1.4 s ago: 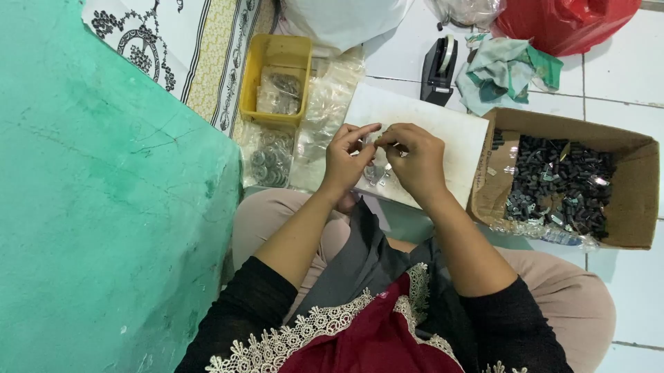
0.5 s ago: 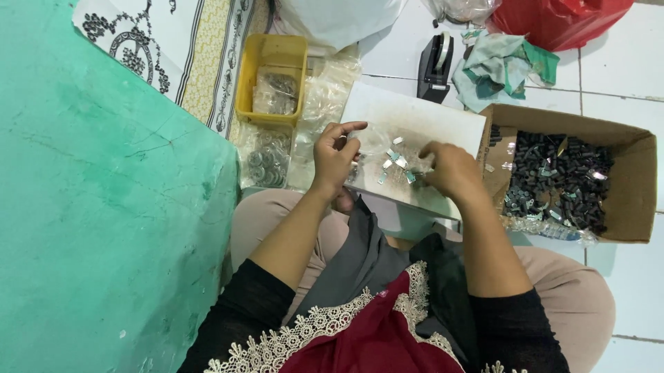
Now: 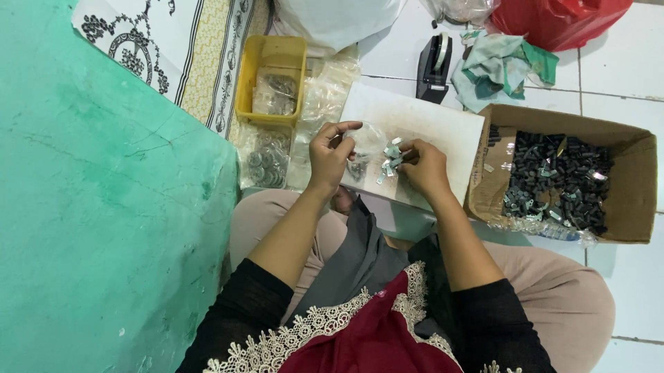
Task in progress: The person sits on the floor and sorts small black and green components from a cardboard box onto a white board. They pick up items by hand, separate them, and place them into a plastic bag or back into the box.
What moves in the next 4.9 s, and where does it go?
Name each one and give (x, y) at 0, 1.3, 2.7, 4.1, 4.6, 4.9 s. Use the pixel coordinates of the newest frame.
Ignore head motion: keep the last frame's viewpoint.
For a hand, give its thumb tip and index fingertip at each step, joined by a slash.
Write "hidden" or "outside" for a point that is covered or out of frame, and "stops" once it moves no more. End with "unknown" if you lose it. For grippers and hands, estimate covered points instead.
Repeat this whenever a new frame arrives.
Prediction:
clear plastic bag of metal parts: (363, 150) (365, 153) (360, 161) (378, 151) (386, 158) (383, 157)
bunch of small silver metal clips: (392, 159) (396, 162) (369, 135) hidden hidden hidden
left hand: (351, 145)/(360, 123) (353, 146)/(365, 142) (357, 135)/(350, 125) (370, 143)/(363, 123) (379, 153)/(378, 132) (372, 150)/(378, 150)
right hand: (400, 169)/(402, 148) (400, 166)/(395, 157) (369, 133)/(366, 117) (406, 190)/(394, 173) (418, 184)/(413, 182) (418, 186)/(415, 179)

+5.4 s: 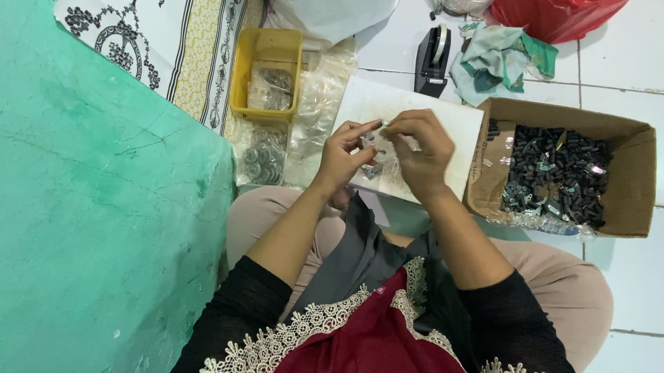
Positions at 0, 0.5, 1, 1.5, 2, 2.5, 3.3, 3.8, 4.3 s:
clear plastic bag of metal parts: (373, 156) (372, 159) (377, 165) (410, 183) (434, 190) (424, 180) (426, 162) (424, 153) (422, 150)
left hand: (374, 149)/(377, 120) (369, 147)/(376, 125) (376, 141)/(370, 145) (430, 157)/(416, 164) (417, 192)/(415, 179) (425, 154)/(424, 149) (405, 171)/(400, 168) (414, 196)/(409, 168) (418, 198)/(416, 168)
right hand: (384, 126)/(385, 131) (384, 144)/(378, 139) (395, 152)/(397, 151) (431, 161)/(433, 160) (451, 179)/(456, 178) (463, 174)/(465, 168) (441, 137)/(473, 113) (442, 120)/(438, 118) (441, 116)/(437, 110)

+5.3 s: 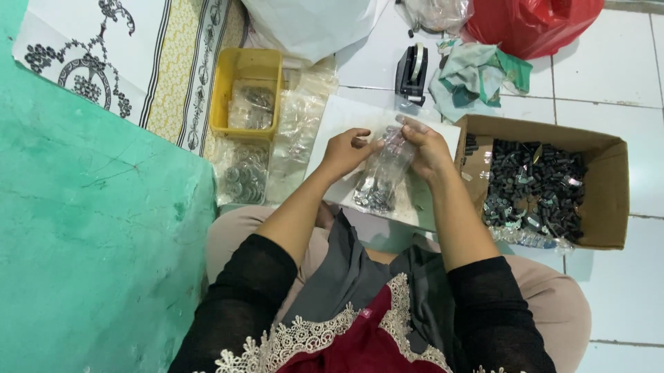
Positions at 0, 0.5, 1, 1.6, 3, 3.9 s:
clear plastic bag of metal parts: (384, 169) (379, 167) (378, 168) (377, 170) (371, 177) (370, 178)
left hand: (383, 142)/(368, 134) (376, 127)/(373, 120) (364, 132)/(375, 126) (374, 143)/(367, 126) (370, 165)/(371, 148) (370, 164)/(370, 149)
right hand: (404, 128)/(403, 119) (401, 124)/(403, 113) (406, 131)/(406, 122) (383, 143)/(396, 122) (359, 192)/(377, 158) (359, 195)/(375, 162)

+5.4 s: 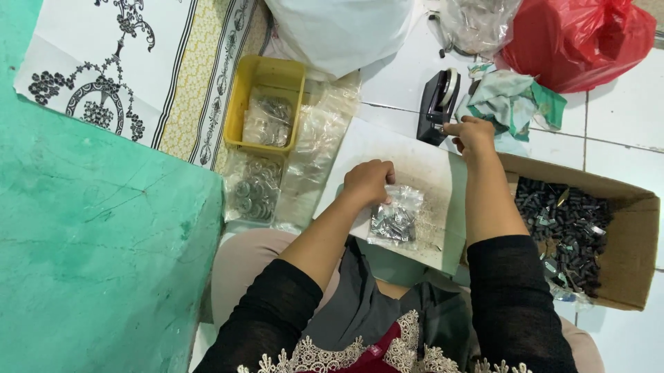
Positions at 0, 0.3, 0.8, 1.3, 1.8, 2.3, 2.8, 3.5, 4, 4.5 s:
clear plastic bag of metal parts: (395, 217) (396, 214) (397, 214) (399, 218) (401, 221) (394, 222) (397, 223) (400, 221) (416, 213) (412, 205)
left hand: (389, 199)/(390, 183) (389, 198)/(391, 183) (389, 199)/(390, 182) (391, 200)/(392, 183) (393, 200)/(394, 183) (391, 199)/(393, 183) (390, 201)/(394, 185) (400, 201)/(395, 185) (417, 200)/(417, 187) (391, 165)/(383, 156)
right hand: (446, 130)/(464, 119) (441, 137)/(456, 130) (443, 149)/(462, 134) (444, 151)/(472, 125) (402, 212)/(424, 180) (398, 210)/(415, 176) (400, 208)/(428, 168) (396, 198)/(435, 159) (405, 223)/(424, 214) (421, 210)/(428, 206)

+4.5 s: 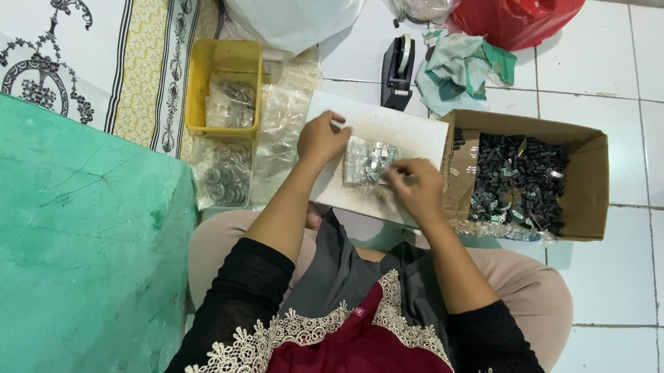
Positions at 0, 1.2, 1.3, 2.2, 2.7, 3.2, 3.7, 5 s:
clear plastic bag of metal parts: (370, 163) (379, 139) (373, 133) (226, 76) (225, 93) (219, 87) (225, 104) (225, 104)
left hand: (351, 131)/(344, 125) (378, 146)/(372, 134) (375, 142)/(368, 131) (204, 83)/(198, 81) (225, 112)/(216, 104) (225, 93)/(220, 81) (368, 123)/(380, 114) (491, 218)/(498, 198)
right hand: (385, 171)/(391, 167) (396, 147)/(401, 136) (395, 141)/(397, 130) (234, 84)/(238, 69) (236, 111)/(228, 108) (233, 89)/(222, 79) (416, 150)/(411, 133) (515, 200)/(512, 202)

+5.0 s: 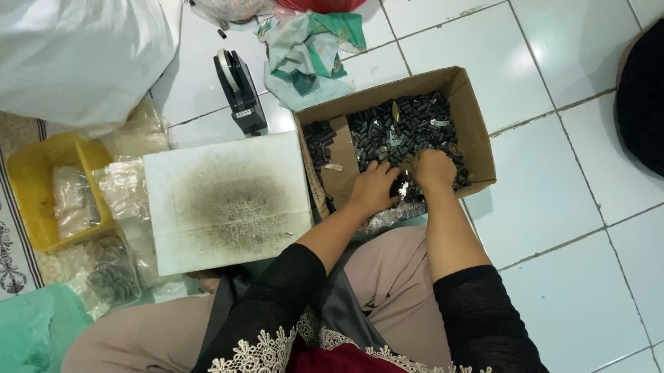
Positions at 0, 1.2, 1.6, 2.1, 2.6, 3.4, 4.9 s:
small shiny metal piece: hidden hidden hidden hidden hidden (408, 162) (304, 183)
left hand: (396, 197)/(397, 173) (386, 176)/(393, 165) (387, 172)/(388, 166) (401, 167)/(406, 163) (397, 160)/(403, 152) (397, 170)/(401, 162) (299, 189)/(298, 172)
right hand: (420, 164)/(419, 166) (413, 166)/(414, 153) (423, 159)/(429, 149) (435, 158)/(434, 151) (423, 158)/(416, 146) (411, 163)/(411, 157) (310, 189)/(310, 176)

